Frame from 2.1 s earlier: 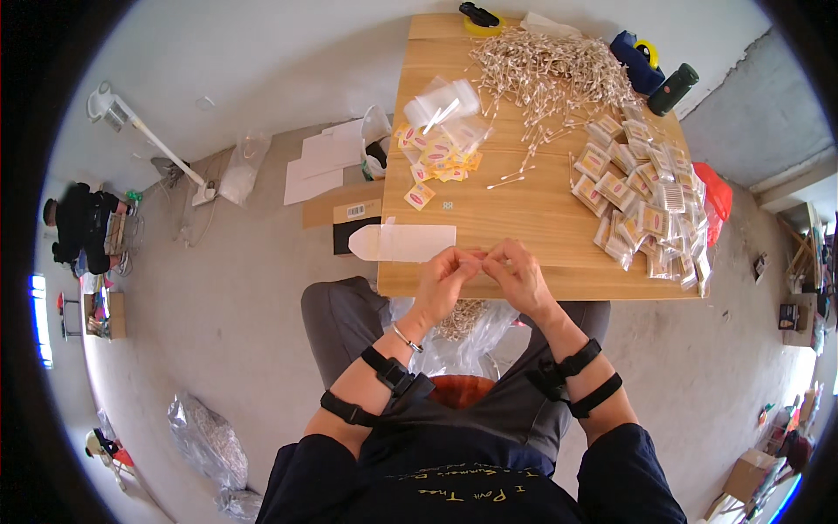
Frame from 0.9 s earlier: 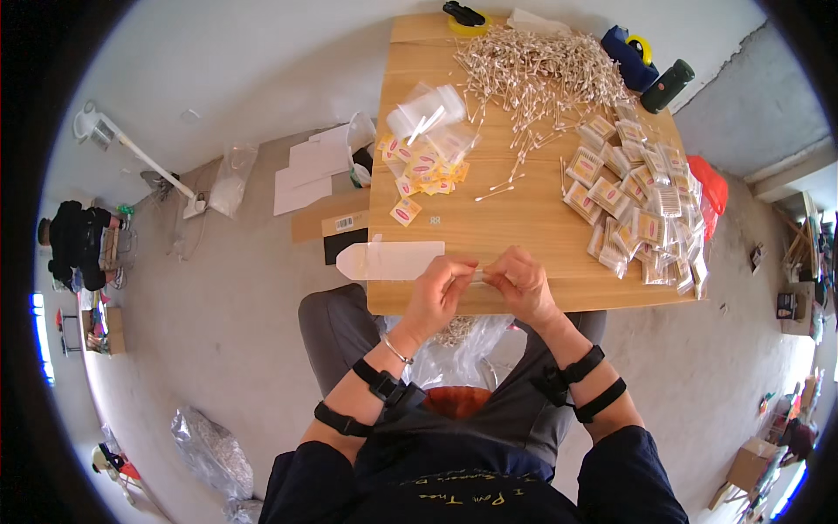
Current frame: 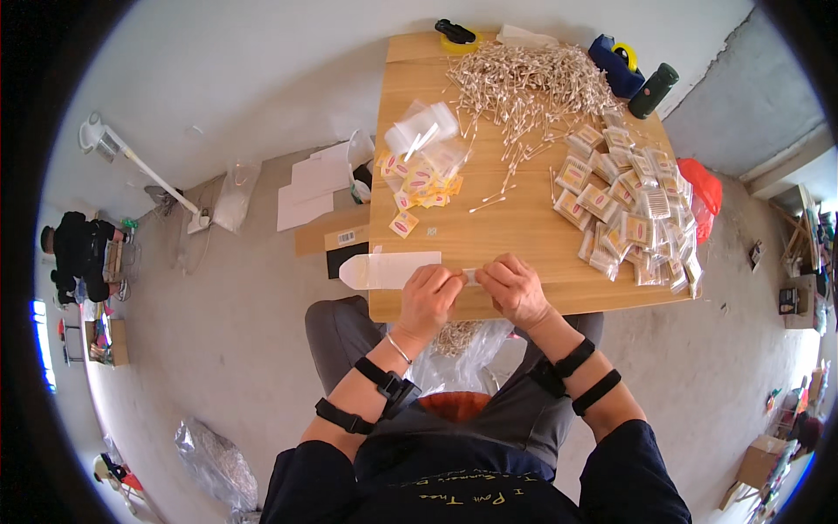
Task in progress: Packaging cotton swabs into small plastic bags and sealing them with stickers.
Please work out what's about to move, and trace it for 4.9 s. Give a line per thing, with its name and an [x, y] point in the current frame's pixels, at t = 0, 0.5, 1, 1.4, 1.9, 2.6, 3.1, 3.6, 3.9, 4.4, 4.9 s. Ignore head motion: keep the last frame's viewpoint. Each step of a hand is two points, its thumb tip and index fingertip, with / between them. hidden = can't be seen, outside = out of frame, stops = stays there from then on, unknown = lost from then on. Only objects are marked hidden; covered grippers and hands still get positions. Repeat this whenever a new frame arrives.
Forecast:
filled clear bag of cotton swabs: [470, 276] [471, 280] [474, 285] [473, 288] [471, 286] [470, 273] [475, 277] [458, 299] [452, 318] [455, 332] [459, 338]
left hand: [458, 284]/[459, 286] [467, 283]/[464, 272] [468, 282]/[464, 282] [466, 286]/[467, 286] [457, 296]/[466, 287] [461, 283]/[468, 276] [464, 274]/[461, 267] [449, 297]/[450, 291] [444, 313]/[441, 307] [449, 330]/[446, 324] [447, 331]/[446, 326]
right hand: [489, 292]/[480, 276] [480, 284]/[478, 270] [480, 284]/[481, 280] [482, 294]/[480, 286] [494, 300]/[482, 282] [489, 286]/[480, 270] [479, 275]/[483, 268] [467, 299]/[469, 295] [466, 317]/[467, 313] [468, 333]/[469, 326] [474, 332]/[474, 326]

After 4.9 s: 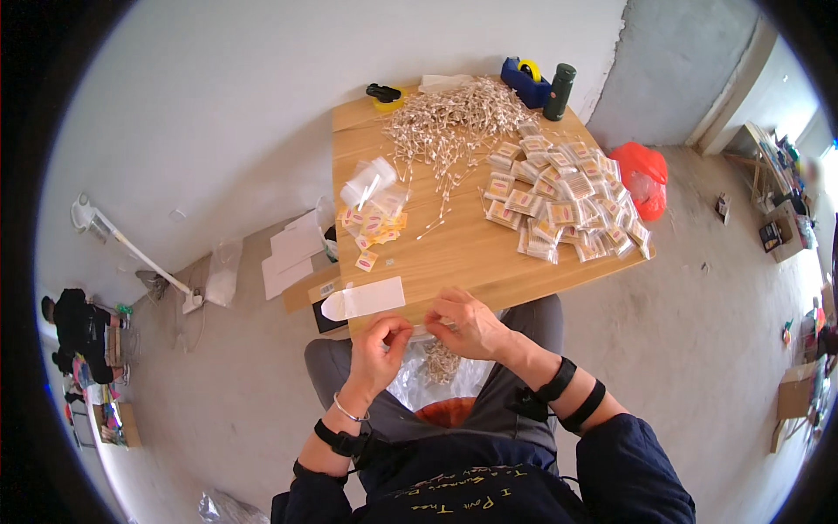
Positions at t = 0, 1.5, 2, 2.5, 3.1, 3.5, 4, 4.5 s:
filled clear bag of cotton swabs: [420, 335] [427, 333] [422, 333] [424, 331] [422, 340] [435, 317] [433, 344] [436, 349]
left hand: [410, 332]/[408, 328] [418, 324]/[419, 315] [411, 323]/[415, 319] [415, 321]/[419, 316] [410, 318]/[415, 318] [405, 317]/[399, 292] [441, 357]/[437, 336] [459, 371]/[455, 347]
right hand: [432, 328]/[431, 323] [434, 322]/[439, 315] [429, 323]/[436, 320] [430, 320]/[432, 314] [433, 319]/[436, 315] [441, 290]/[439, 298] [428, 320]/[424, 327] [423, 329]/[414, 332]

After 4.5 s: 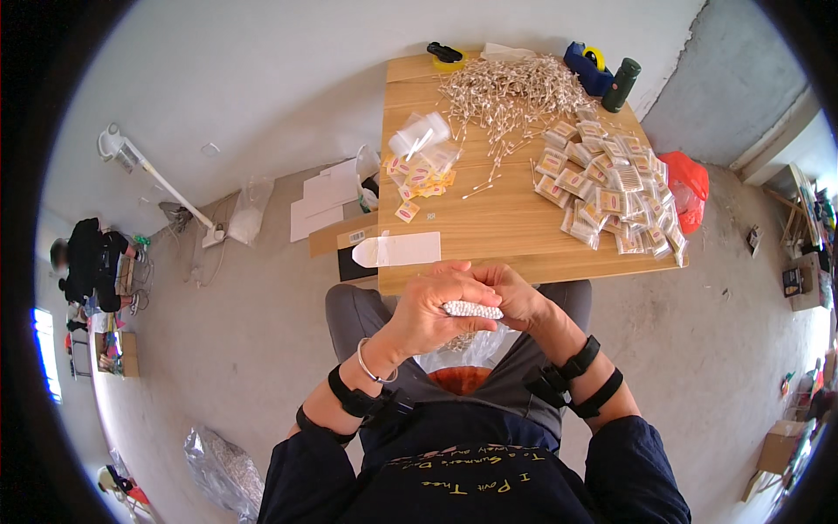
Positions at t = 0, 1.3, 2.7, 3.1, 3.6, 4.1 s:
filled clear bag of cotton swabs: [471, 309] [467, 267] [464, 256] [465, 263] [463, 256] [464, 252]
left hand: [493, 335]/[494, 309] [465, 265]/[463, 256] [460, 260]/[459, 251] stops
right hand: [459, 287]/[449, 289] [473, 265]/[471, 259] [471, 257]/[469, 251] [480, 262]/[468, 254] stops

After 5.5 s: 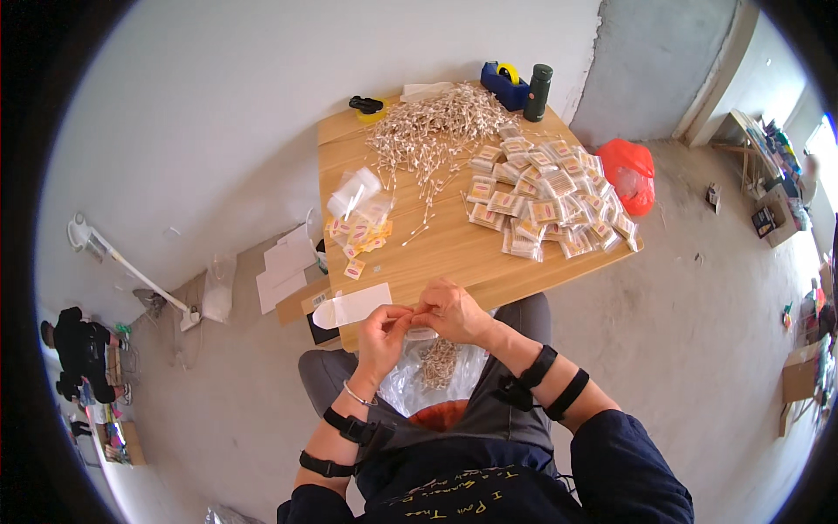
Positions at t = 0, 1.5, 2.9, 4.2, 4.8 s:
filled clear bag of cotton swabs: [419, 329] [514, 204] hidden hidden hidden
bunch of loose cotton swabs: [419, 143] [419, 143] [431, 159] [437, 209] [437, 221]
left hand: [408, 316]/[408, 315] [387, 299]/[390, 303] [395, 322]/[392, 318] [395, 327]/[393, 324] [401, 333]/[399, 328]
right hand: [419, 317]/[419, 312] [529, 219]/[530, 215] [429, 201]/[423, 183] [415, 179]/[415, 179] [380, 153]/[379, 141]

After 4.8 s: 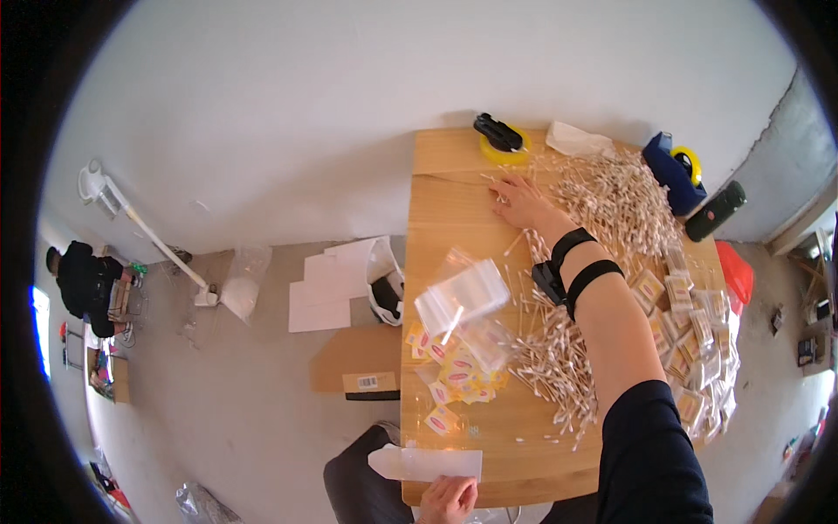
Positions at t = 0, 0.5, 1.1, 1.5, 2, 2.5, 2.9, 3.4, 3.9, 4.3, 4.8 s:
empty clear plastic bag: hidden hidden hidden hidden hidden [481, 336] [481, 336] [481, 336] [481, 336] [466, 335] [501, 373]
labelled packet of cotton swabs: hidden hidden [624, 358] [618, 346] [649, 319] [635, 325] stops
left hand: [475, 484]/[474, 480] [469, 472]/[470, 471] [465, 465]/[465, 464] [464, 463]/[466, 462] [461, 461]/[462, 460] [464, 462]/[465, 461] [463, 463]/[465, 462] [477, 443]/[474, 433] [460, 381]/[444, 346] [447, 375]/[438, 348] [453, 402]/[441, 375]
right hand: [497, 209]/[496, 187] [564, 317]/[556, 310] [561, 421]/[565, 388] [605, 352]/[623, 336] [639, 333]/[663, 307] [610, 401]/[618, 379] [576, 382]/[595, 338] [504, 378]/[508, 330] [468, 366]/[466, 329] [480, 335]/[479, 326] [525, 366]/[516, 366]

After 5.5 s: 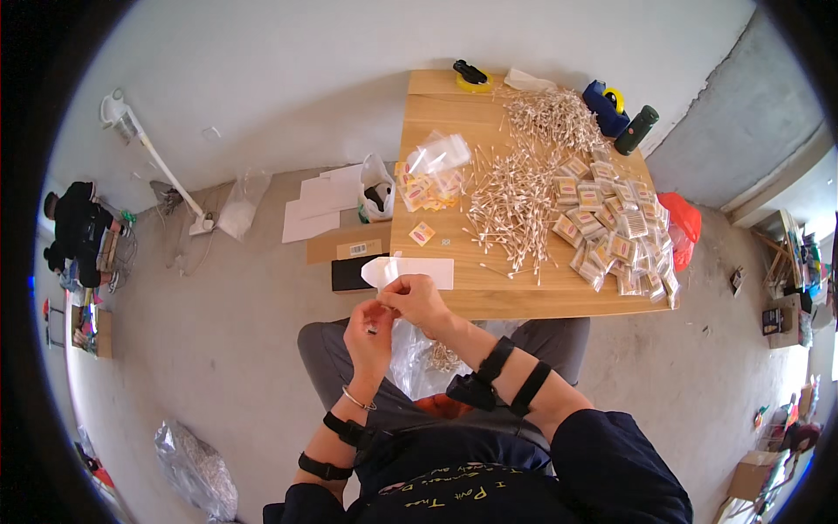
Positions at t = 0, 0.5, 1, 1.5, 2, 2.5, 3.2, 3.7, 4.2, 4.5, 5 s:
empty clear plastic bag: [389, 288] [374, 302] [375, 297] [374, 292] [349, 266] [363, 267] [360, 274] [361, 270] [359, 269] [364, 270] [369, 277]
left hand: [390, 312]/[379, 303] [367, 313]/[364, 311] [374, 305]/[365, 300] [367, 302]/[360, 298] [354, 290]/[346, 291] [371, 281]/[365, 283] [373, 286]/[366, 290] [377, 281]/[366, 290] [375, 283]/[380, 284] [375, 283]/[383, 287] [381, 286]/[390, 292]
right hand: [380, 294]/[383, 297] [367, 306]/[372, 310] [378, 294]/[384, 298] [381, 296]/[388, 295] [371, 274]/[368, 270] [380, 259]/[379, 257] [381, 259]/[378, 259] [382, 254]/[384, 253] [383, 264]/[387, 264] stops

